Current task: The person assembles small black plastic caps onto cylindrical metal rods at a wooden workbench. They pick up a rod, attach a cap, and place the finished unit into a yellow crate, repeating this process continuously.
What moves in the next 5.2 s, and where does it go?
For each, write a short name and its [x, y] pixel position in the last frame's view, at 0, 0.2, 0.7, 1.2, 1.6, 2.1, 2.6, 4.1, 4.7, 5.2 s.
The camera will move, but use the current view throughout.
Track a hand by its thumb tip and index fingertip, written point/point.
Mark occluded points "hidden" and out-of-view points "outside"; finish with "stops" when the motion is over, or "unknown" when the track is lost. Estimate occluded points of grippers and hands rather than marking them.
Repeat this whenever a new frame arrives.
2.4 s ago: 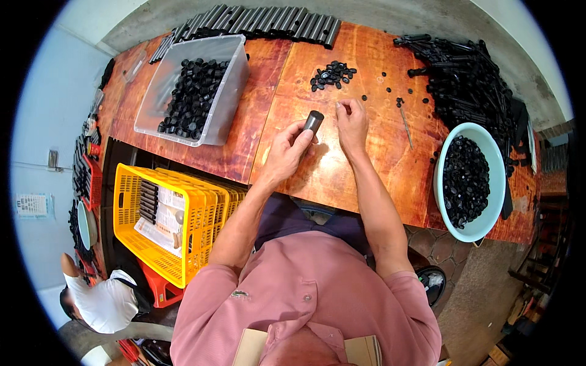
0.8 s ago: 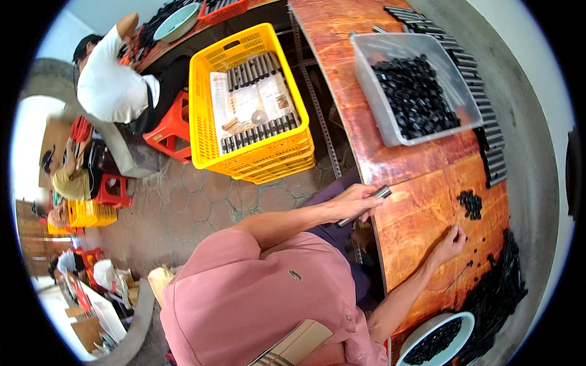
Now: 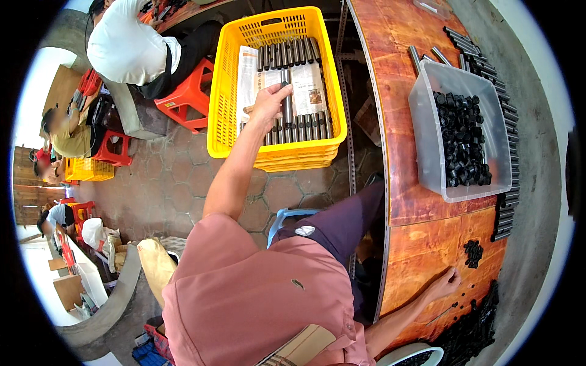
metal rod with black cap: [287, 96] [296, 99] [317, 92] [320, 95] [322, 95] hidden hidden hidden hidden hidden
steel tube with oval slot: [502, 236] [502, 236] [502, 236] [502, 236] [502, 236] [502, 236] [502, 236] [457, 221] [446, 233] [438, 235]
left hand: [293, 88]/[294, 91] [301, 91]/[298, 93] [320, 85]/[314, 86] [322, 103]/[317, 98] [318, 96]/[313, 92] [360, 74]/[361, 65] [491, 249]/[495, 242] [477, 204]/[481, 211] [455, 226]/[454, 232] [447, 235]/[451, 231]
right hand: [455, 268]/[452, 269] [446, 264]/[446, 263] [420, 254]/[424, 250] unknown

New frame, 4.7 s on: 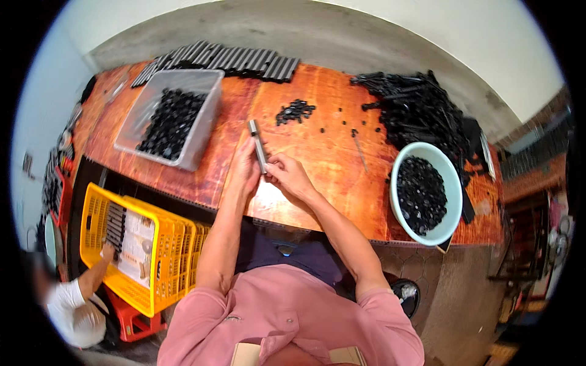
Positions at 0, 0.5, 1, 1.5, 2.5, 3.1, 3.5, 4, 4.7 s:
steel tube with oval slot: [258, 146] [261, 155] [262, 153] [275, 154] [272, 124] [259, 117] [258, 117] [257, 118] [268, 120]
long black plastic insert: hidden hidden [320, 114] [292, 159] [295, 134] [286, 148] [286, 150] stops
left hand: [251, 137]/[261, 137] [259, 146]/[262, 140] [261, 144]/[264, 139] [288, 152]/[281, 138] [261, 112]/[274, 112] [245, 108]/[256, 104] [245, 108]/[256, 101] [243, 108]/[256, 104] [256, 109]/[269, 105]
right hand: [271, 162]/[272, 165] [364, 109]/[365, 102] [319, 105]/[321, 102] [296, 139]/[294, 139] [302, 145]/[297, 147] [292, 159]/[295, 155] [291, 160]/[295, 156] stops

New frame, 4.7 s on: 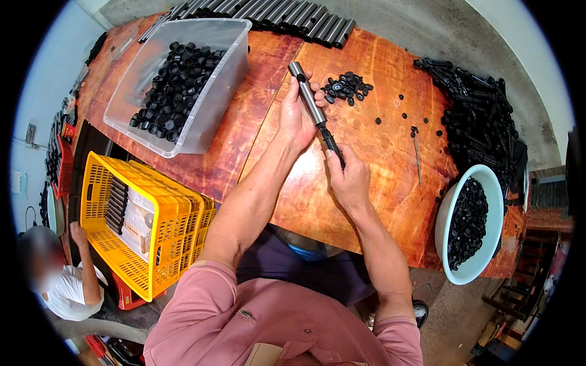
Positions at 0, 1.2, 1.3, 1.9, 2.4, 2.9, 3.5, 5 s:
steel tube with oval slot: [308, 93] [357, 80] [357, 79] [397, 121] [400, 122] [399, 122] [390, 117] [304, 106]
long black plastic insert: [330, 142] [353, 139] [353, 139] [353, 168] [354, 164] [352, 164] [347, 164] [331, 137]
left hand: [293, 77]/[310, 73] [363, 123]/[362, 102] [363, 123]/[362, 103] [378, 154]/[383, 148] [373, 147]/[383, 148] [371, 144]/[382, 141] [368, 131]/[378, 141] [279, 83]/[300, 89]
right hand: [330, 151]/[333, 151] [346, 143]/[353, 140] [345, 144]/[352, 141] [399, 127]/[389, 122] [402, 126]/[391, 123] [399, 126]/[390, 124] [390, 127]/[379, 121] [351, 146]/[365, 131]

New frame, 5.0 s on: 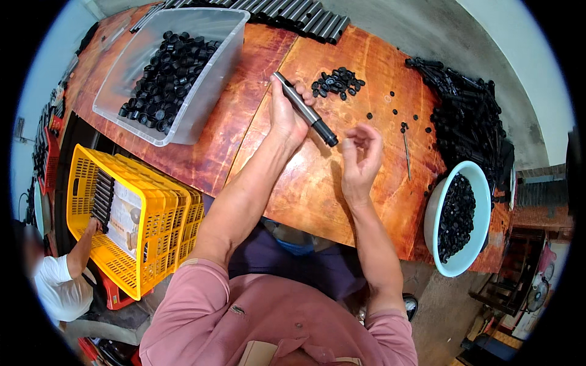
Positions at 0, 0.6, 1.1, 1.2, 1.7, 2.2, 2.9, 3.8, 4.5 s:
steel tube with oval slot: [297, 99] [298, 93] [308, 97] [309, 98] [308, 98] [309, 97] [310, 102] [325, 115] [339, 131]
long black plastic insert: [322, 130] [325, 129] [329, 138] [329, 138] [330, 138] [328, 136] [328, 140] [340, 158] [347, 168]
left hand: [272, 75]/[293, 81] [291, 70]/[294, 77] [300, 74]/[310, 77] [300, 74]/[311, 78] [299, 74]/[313, 78] [298, 71]/[312, 76] [304, 78]/[310, 85] [309, 83]/[327, 98] [328, 99]/[342, 112]
right hand: [343, 139]/[357, 124] [323, 143]/[333, 133] [325, 143]/[331, 134] [326, 143]/[331, 135] [325, 142]/[331, 136] [330, 137]/[326, 136] [323, 140]/[330, 143] [374, 127]/[360, 117] [387, 132]/[367, 122]

